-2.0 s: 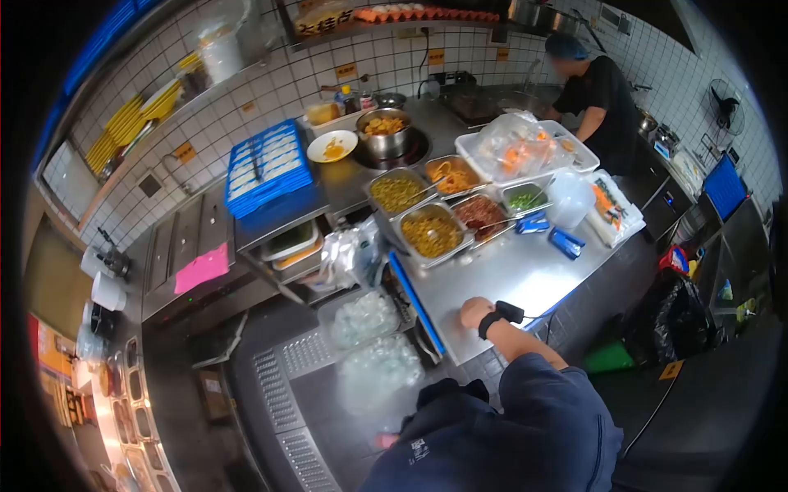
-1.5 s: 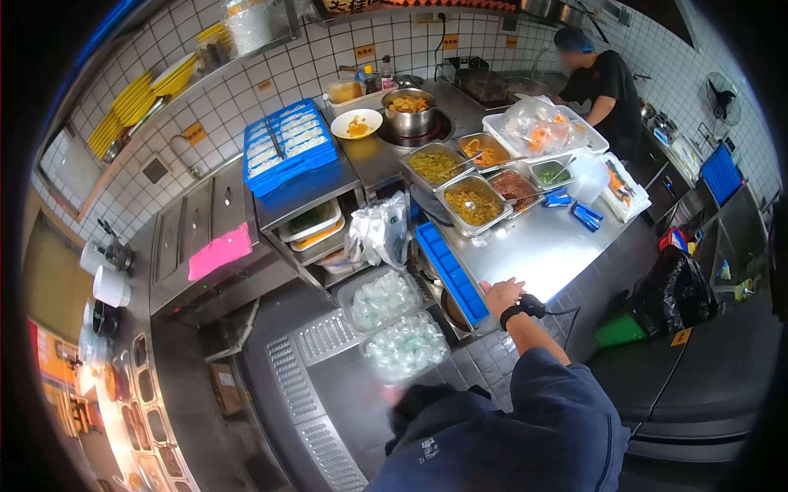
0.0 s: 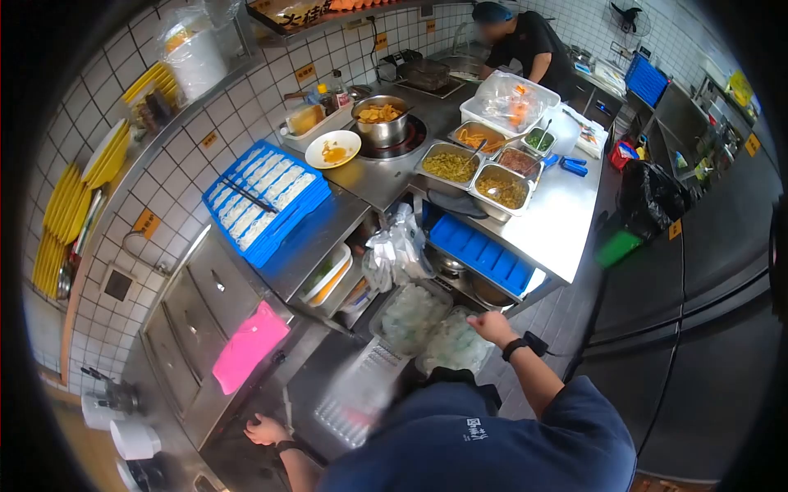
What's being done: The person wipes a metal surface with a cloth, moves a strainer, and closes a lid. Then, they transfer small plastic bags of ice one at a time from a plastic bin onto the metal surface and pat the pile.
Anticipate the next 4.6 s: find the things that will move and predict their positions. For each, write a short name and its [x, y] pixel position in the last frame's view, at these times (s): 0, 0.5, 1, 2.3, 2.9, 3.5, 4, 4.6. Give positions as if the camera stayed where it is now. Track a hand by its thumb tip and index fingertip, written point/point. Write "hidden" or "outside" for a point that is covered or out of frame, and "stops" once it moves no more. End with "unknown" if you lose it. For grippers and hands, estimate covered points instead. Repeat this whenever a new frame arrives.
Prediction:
pink cloth: [250, 347] [250, 347] [250, 347] [153, 376] [136, 378] [145, 342] [161, 410] [161, 417]
left hand: [258, 414]/[252, 423] [228, 415]/[218, 421] [237, 395]/[224, 400] [186, 411]/[185, 410] [182, 416]/[176, 408] [174, 387]/[168, 383] [155, 452]/[153, 452] [183, 437]/[180, 435]
right hand: [468, 319]/[478, 327] [314, 360]/[323, 358] [297, 340]/[302, 334] [130, 365]/[130, 365] [113, 370]/[115, 371] [103, 338]/[103, 338] [113, 370]/[115, 372] [161, 386]/[165, 383]

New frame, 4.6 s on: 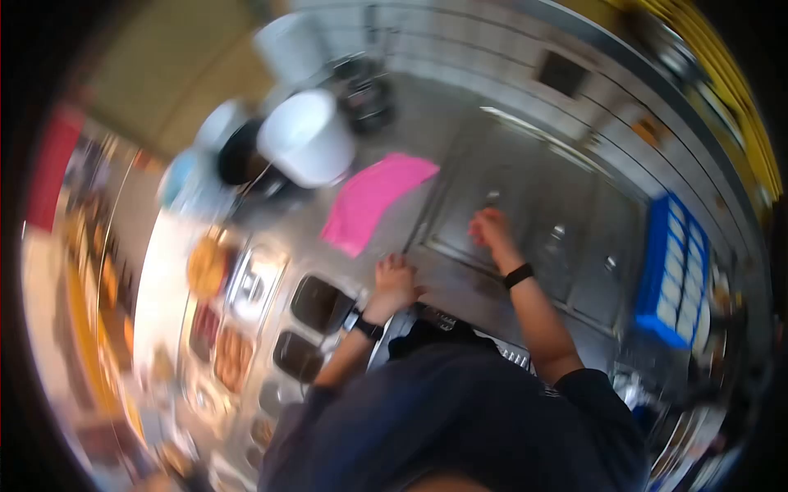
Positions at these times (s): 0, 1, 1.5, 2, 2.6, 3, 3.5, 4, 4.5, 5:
clear plastic bin of bags: [558, 391] [558, 391] [558, 391] [558, 391] [558, 391] [558, 391] [558, 391] [558, 391] [552, 388] [541, 376]
left hand: [424, 289]/[414, 269] [591, 451]/[599, 438] [572, 440]/[579, 430] [571, 428]/[572, 420] [516, 406]/[511, 403] [511, 407]/[506, 403] [522, 397]/[517, 395] [531, 383]/[531, 381] [531, 373]/[530, 371] [515, 361]/[515, 360]
right hand: [477, 213]/[479, 213] outside [544, 469]/[542, 467] [519, 491]/[513, 491] [527, 446]/[524, 446] [532, 437]/[527, 435] [543, 445]/[541, 445] [543, 431]/[544, 431] [552, 419]/[554, 418] [554, 396]/[558, 396]

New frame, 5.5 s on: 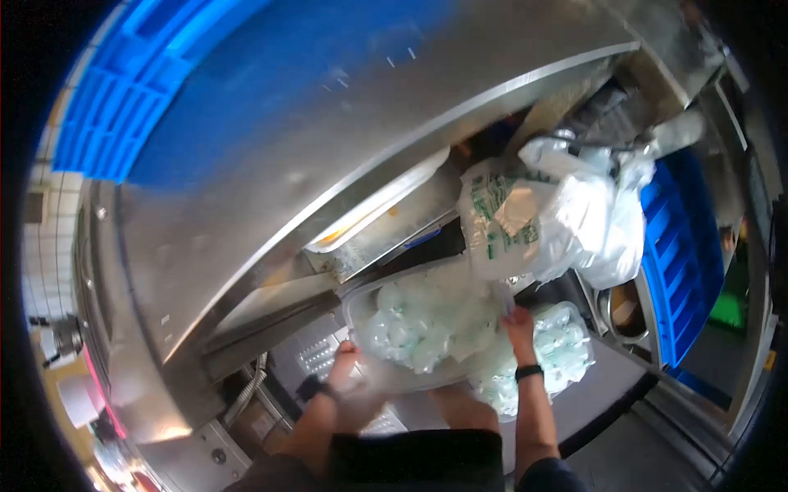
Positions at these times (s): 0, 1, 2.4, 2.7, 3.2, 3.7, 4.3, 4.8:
small plastic bags of ice: hidden hidden hidden hidden hidden hidden [73, 280] [76, 306]

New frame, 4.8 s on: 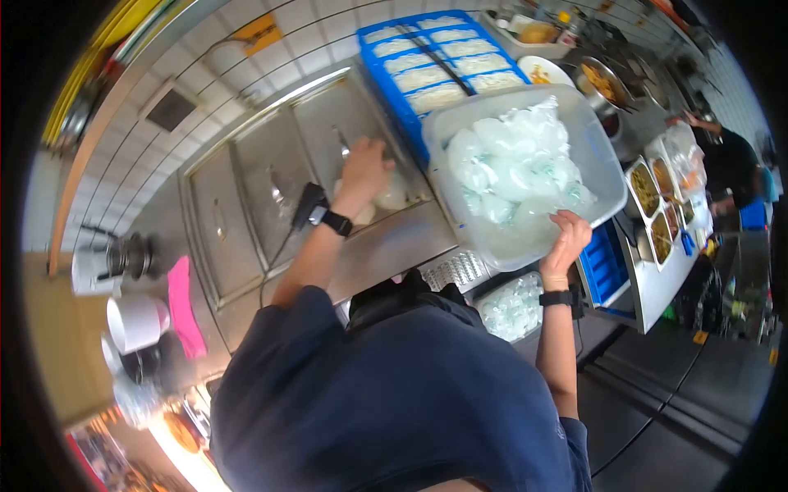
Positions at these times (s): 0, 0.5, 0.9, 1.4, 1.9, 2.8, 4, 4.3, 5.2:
clear plastic bin of bags: [522, 172] [545, 173] [565, 174] [565, 175] [535, 171] [526, 169] [536, 172] [550, 178] [552, 179]
small plastic bags of ice: hidden hidden [565, 198] [571, 199] [379, 160] [310, 217] [311, 224] [317, 220] [317, 220]
left hand: [387, 159]/[382, 151] [535, 197]/[550, 184] [571, 194]/[573, 194] [584, 184]/[588, 185] [375, 133]/[376, 126] [291, 218]/[292, 215] [334, 194]/[320, 190] [488, 132]/[487, 122] [551, 224]/[551, 221]
right hand: [563, 232]/[554, 218] [561, 238]/[556, 229] [556, 244]/[554, 235] stops

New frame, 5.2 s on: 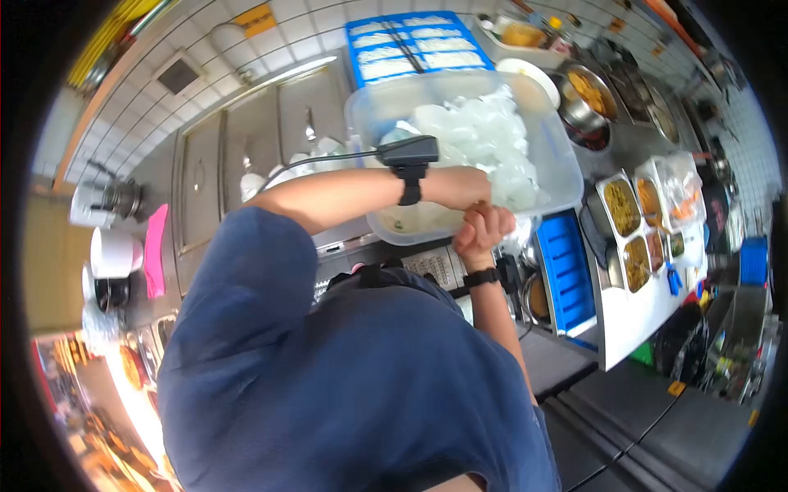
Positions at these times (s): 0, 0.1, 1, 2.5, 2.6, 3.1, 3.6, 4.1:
clear plastic bin of bags: [465, 154] [460, 149] [434, 146] [447, 150] [453, 151] [479, 156] [485, 154] [477, 151]
small plastic bags of ice: hidden [462, 204] [215, 178] [230, 198] stops
small plastic bags of ice: hidden hidden hidden hidden hidden [452, 134] [475, 126] [474, 134]
left hand: [472, 208]/[473, 206] [469, 199]/[471, 197] [221, 176]/[214, 180] [351, 119]/[350, 99] [407, 126]/[411, 109] [451, 115]/[449, 109] [479, 101]/[479, 98] [492, 114]/[492, 113]

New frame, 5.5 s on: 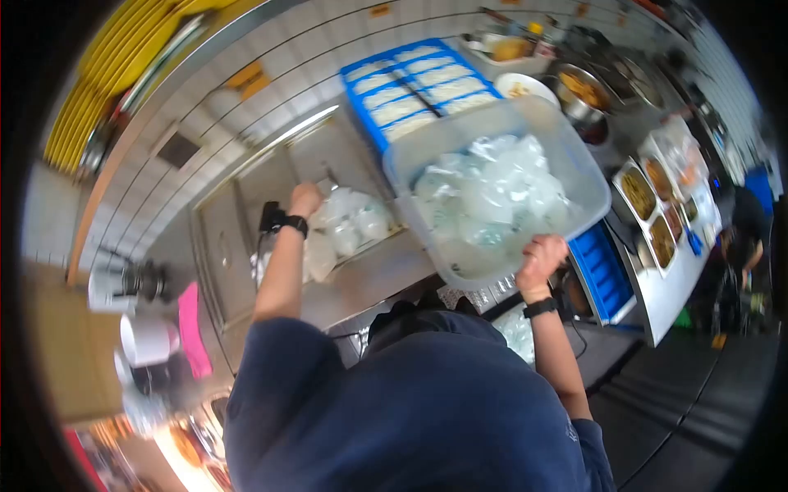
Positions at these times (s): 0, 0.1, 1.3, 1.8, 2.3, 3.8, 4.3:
clear plastic bin of bags: [495, 191] [499, 190] [521, 193] [493, 190] [489, 192] [517, 191] [490, 187]
small plastic bags of ice: hidden hidden [519, 174] [298, 186] [299, 220] [293, 224] [293, 224]
small plastic bags of ice: hidden hidden hidden hidden hidden [529, 198] [311, 154]
left hand: [323, 195]/[316, 193] [343, 166]/[335, 161] [506, 145]/[505, 142] [278, 163]/[277, 160] [296, 206]/[289, 204] [522, 184]/[520, 182] [280, 128]/[282, 131]

